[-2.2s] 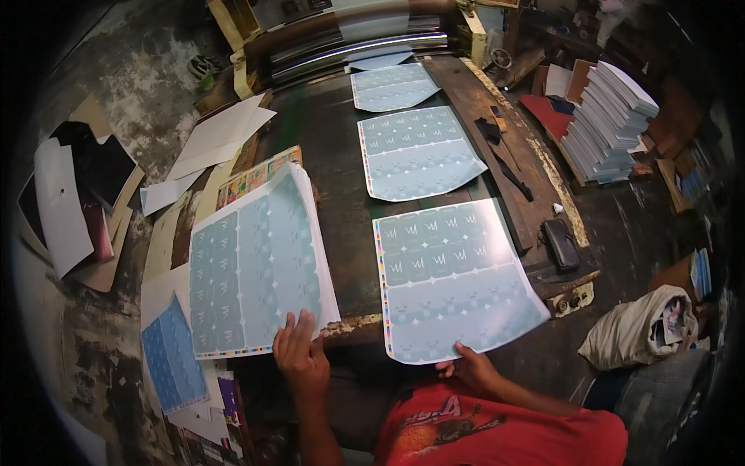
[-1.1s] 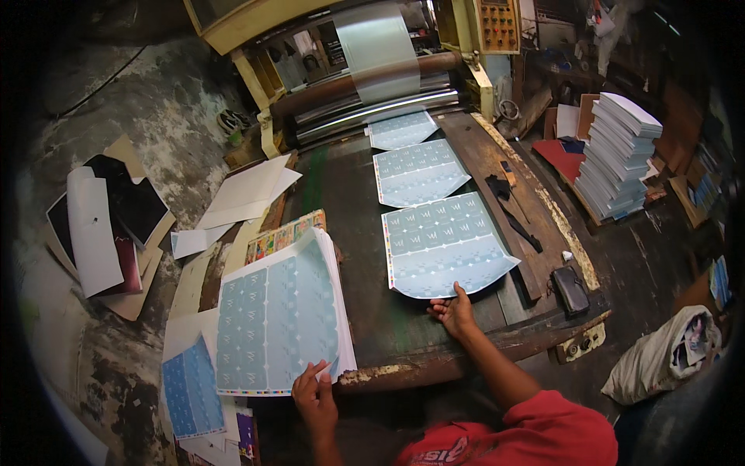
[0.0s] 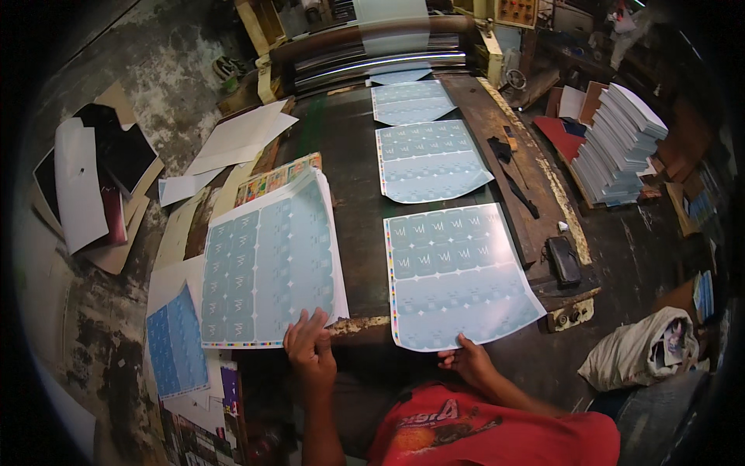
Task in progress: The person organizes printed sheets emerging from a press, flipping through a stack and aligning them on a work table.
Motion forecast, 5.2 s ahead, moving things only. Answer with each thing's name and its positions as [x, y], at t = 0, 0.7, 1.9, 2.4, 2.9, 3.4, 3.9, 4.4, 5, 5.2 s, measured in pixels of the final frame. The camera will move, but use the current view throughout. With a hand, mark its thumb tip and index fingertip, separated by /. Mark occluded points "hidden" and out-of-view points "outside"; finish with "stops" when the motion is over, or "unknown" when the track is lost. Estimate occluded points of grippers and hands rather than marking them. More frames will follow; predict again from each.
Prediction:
blue printed sheet: [454, 275] [416, 85] stops
blue printed sheet: [268, 266] [267, 267] [454, 286] [447, 248] [443, 130] stops
blue printed sheet: hidden hidden [271, 268] [270, 270] [287, 286] [298, 264] [453, 282] [469, 263] [472, 221] [489, 202]
left hand: [325, 329]/[324, 316] [318, 326]/[323, 322] [338, 328]/[328, 317] [323, 325]/[323, 318] [324, 320]/[316, 306] [315, 329]/[320, 322] [359, 336]/[335, 307] [329, 328]/[323, 311] [322, 321]/[316, 308] [315, 322]/[315, 311]
right hand: [461, 335]/[447, 343] [462, 288]/[452, 286] [476, 342]/[460, 348] [480, 306]/[460, 311] [476, 312]/[462, 303] [464, 307]/[448, 300] [463, 339]/[454, 342] [469, 309]/[450, 317] [458, 274]/[448, 275] [453, 271]/[450, 266]

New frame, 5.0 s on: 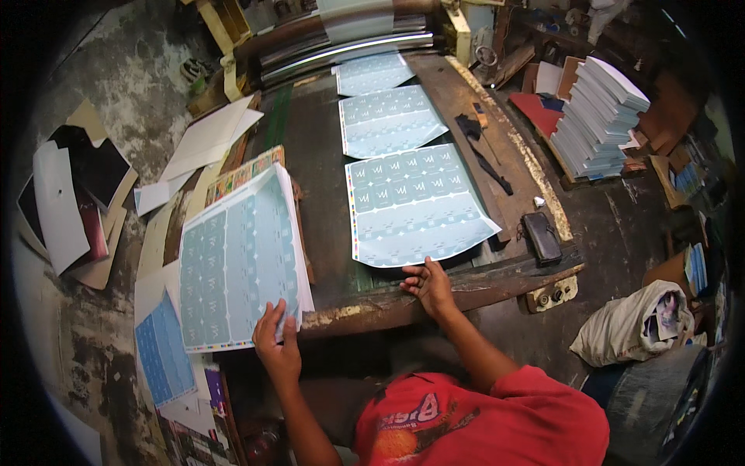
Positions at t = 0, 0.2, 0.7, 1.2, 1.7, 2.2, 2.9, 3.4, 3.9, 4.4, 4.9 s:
blue printed sheet: [413, 204] [326, 102] stops
blue printed sheet: [239, 266] [242, 264] [320, 250] [406, 279] [409, 240] [348, 73] stops
blue printed sheet: hidden hidden hidden [235, 270] [232, 270] [223, 271] [413, 265] [429, 267] [419, 233] stops
blue printed sheet: hidden hidden hidden hidden hidden hidden [235, 271] [235, 271] [227, 271] [315, 271] [418, 282]
left hand: [287, 317]/[282, 304] [281, 319]/[282, 308] [332, 359]/[336, 346] [309, 327]/[293, 307] [290, 322]/[292, 311] [251, 324]/[264, 315] [314, 328]/[293, 305] [301, 326]/[292, 310] [256, 320]/[269, 308] [360, 377]/[359, 359] [373, 230]/[357, 215]
right hand: [429, 258]/[419, 260] [422, 255]/[420, 250] [422, 293]/[406, 280] [440, 328]/[431, 330] [447, 282]/[428, 292] [439, 273]/[437, 266] [441, 321]/[432, 323] [450, 325]/[434, 332] [452, 299]/[438, 296] [446, 305]/[425, 298] [453, 333]/[444, 337]

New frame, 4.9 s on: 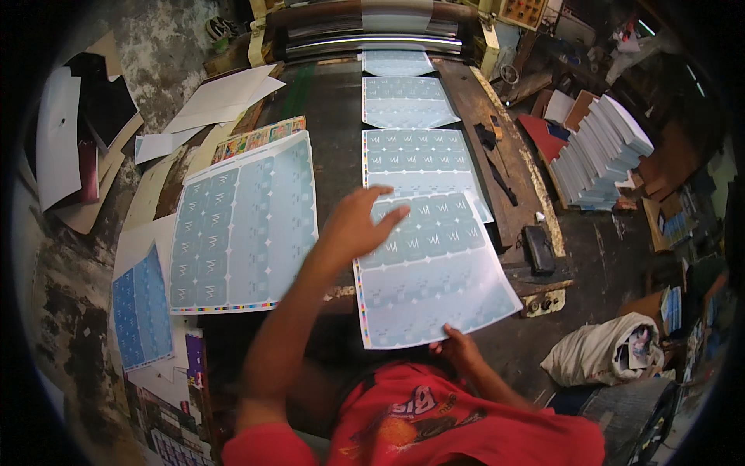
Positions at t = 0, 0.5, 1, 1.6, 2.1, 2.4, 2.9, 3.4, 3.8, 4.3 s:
blue printed sheet: [419, 163] [420, 156] [420, 134] [415, 99] stops
blue printed sheet: [431, 268] [449, 259] [452, 219] [396, 64] stops
blue printed sheet: [242, 230] [242, 230] [242, 230] [248, 213] [263, 238] [379, 235] [435, 261] [410, 107] stops
blue printed sheet: hidden hidden hidden hidden hidden [245, 227] [245, 227] [257, 227] [276, 232] [258, 224]
left hand: [399, 210]/[380, 194] [378, 176]/[353, 184] [385, 150]/[367, 160] [338, 254]/[311, 193] [323, 330]/[324, 311] [374, 363]/[360, 320] [310, 301]/[302, 285] [292, 289]/[289, 272] [295, 291]/[284, 274] [297, 307]/[301, 296]
right hand: [446, 326]/[435, 330] [436, 348]/[420, 351] [436, 315]/[419, 319] [438, 284]/[442, 274] [429, 286]/[412, 273] [433, 299]/[420, 298] [440, 324]/[425, 327] [444, 294]/[435, 289] outside/[345, 458] [397, 346]/[365, 317]

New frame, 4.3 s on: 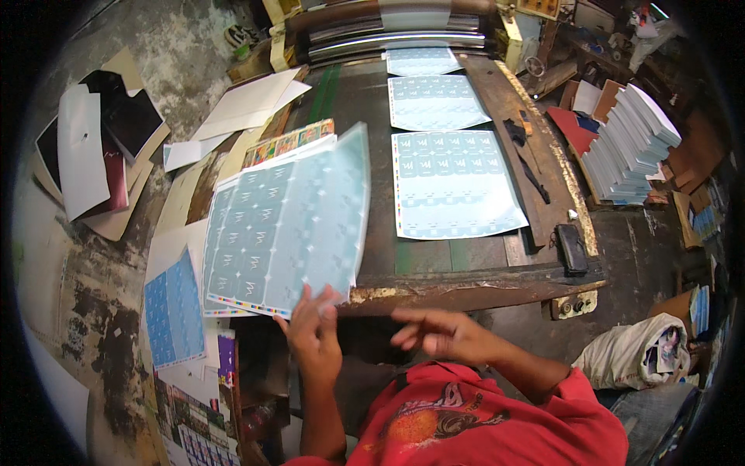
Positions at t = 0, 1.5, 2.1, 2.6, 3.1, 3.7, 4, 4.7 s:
blue printed sheet: [289, 231] [445, 66] stops
blue printed sheet: hidden [269, 230] [443, 244] [443, 265] [460, 260] [501, 88] stops
bunch of blue printed sheets: hidden hidden [272, 232] [284, 234] [274, 234] [275, 247] [334, 271] [468, 287]
left hand: [330, 309]/[334, 298] [280, 292]/[294, 281] [365, 308]/[335, 281] [331, 277]/[304, 260] [342, 295]/[337, 282] [336, 307]/[333, 295] [397, 369]/[399, 358] [407, 316]/[396, 290]
right hand: [428, 349]/[398, 320] [476, 280]/[472, 274] [470, 295]/[460, 293] [474, 331]/[463, 337] [483, 302]/[465, 308] [484, 279]/[475, 274] [456, 252]/[425, 257] [518, 353]/[517, 331]

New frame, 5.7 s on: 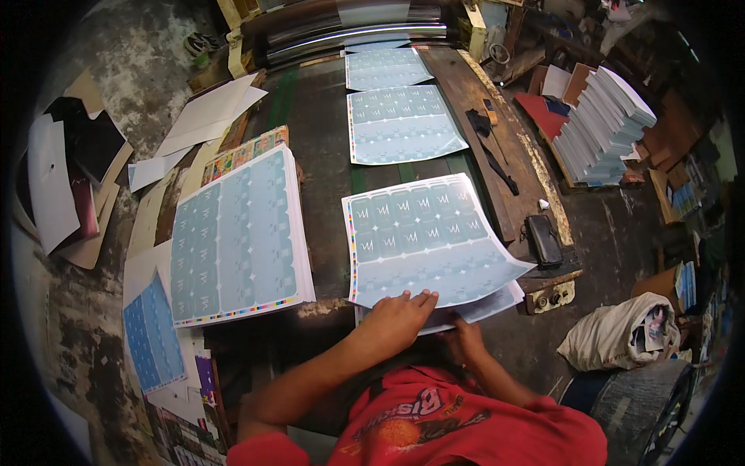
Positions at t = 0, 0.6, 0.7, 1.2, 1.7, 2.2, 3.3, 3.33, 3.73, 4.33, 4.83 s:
bunch of blue printed sheets: [440, 280] [441, 289] [443, 291] [450, 289] [444, 265] [442, 298] [451, 296] [452, 296] [443, 274] [443, 304] [449, 294]
blue printed sheet: [425, 239] [429, 187] [429, 180] [431, 158] [414, 86] stops
blue printed sheet: hidden hidden hidden hidden hidden [440, 225] [443, 161] stops
blue printed sheet: hidden hidden hidden hidden hidden hidden hidden hidden hidden [443, 234] [436, 196]
left hand: [415, 319]/[430, 296] [408, 263]/[423, 244] [404, 253]/[421, 237] [412, 232]/[415, 195] [432, 348]/[441, 331] [418, 305]/[435, 281] [434, 265]/[430, 219] [440, 289]/[437, 240] [428, 362]/[442, 337] [419, 311]/[437, 290] [410, 261]/[429, 249]
right hand: [449, 315]/[450, 301] [449, 332]/[451, 319] [448, 337]/[452, 324] [452, 354]/[456, 338] [452, 350]/[454, 325] [449, 323]/[454, 309] [458, 358]/[462, 341] [458, 357]/[462, 341] [458, 346]/[457, 328] [450, 320]/[454, 308] [450, 331]/[456, 317]

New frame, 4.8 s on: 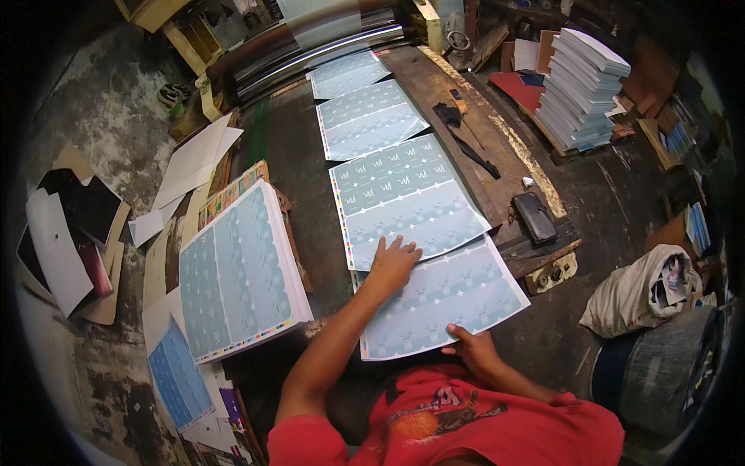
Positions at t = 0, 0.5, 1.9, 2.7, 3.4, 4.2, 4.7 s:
blue printed sheet: [404, 200] [393, 178] [340, 84] stops
blue printed sheet: hidden hidden [405, 225] [392, 178] [355, 150] stops
blue printed sheet: hidden hidden hidden hidden [424, 261] [408, 211] [397, 183]
left hand: [402, 266]/[419, 250] [403, 241]/[396, 203] [413, 295]/[426, 272] [401, 241]/[398, 205] [430, 341]/[439, 322] [405, 282]/[421, 263] [389, 248]/[404, 221]
right hand: [451, 327]/[457, 312] [466, 354]/[472, 338] [451, 322]/[455, 315] [461, 350]/[465, 337] [459, 336]/[456, 324] [453, 330]/[456, 316] [456, 345]/[459, 330]

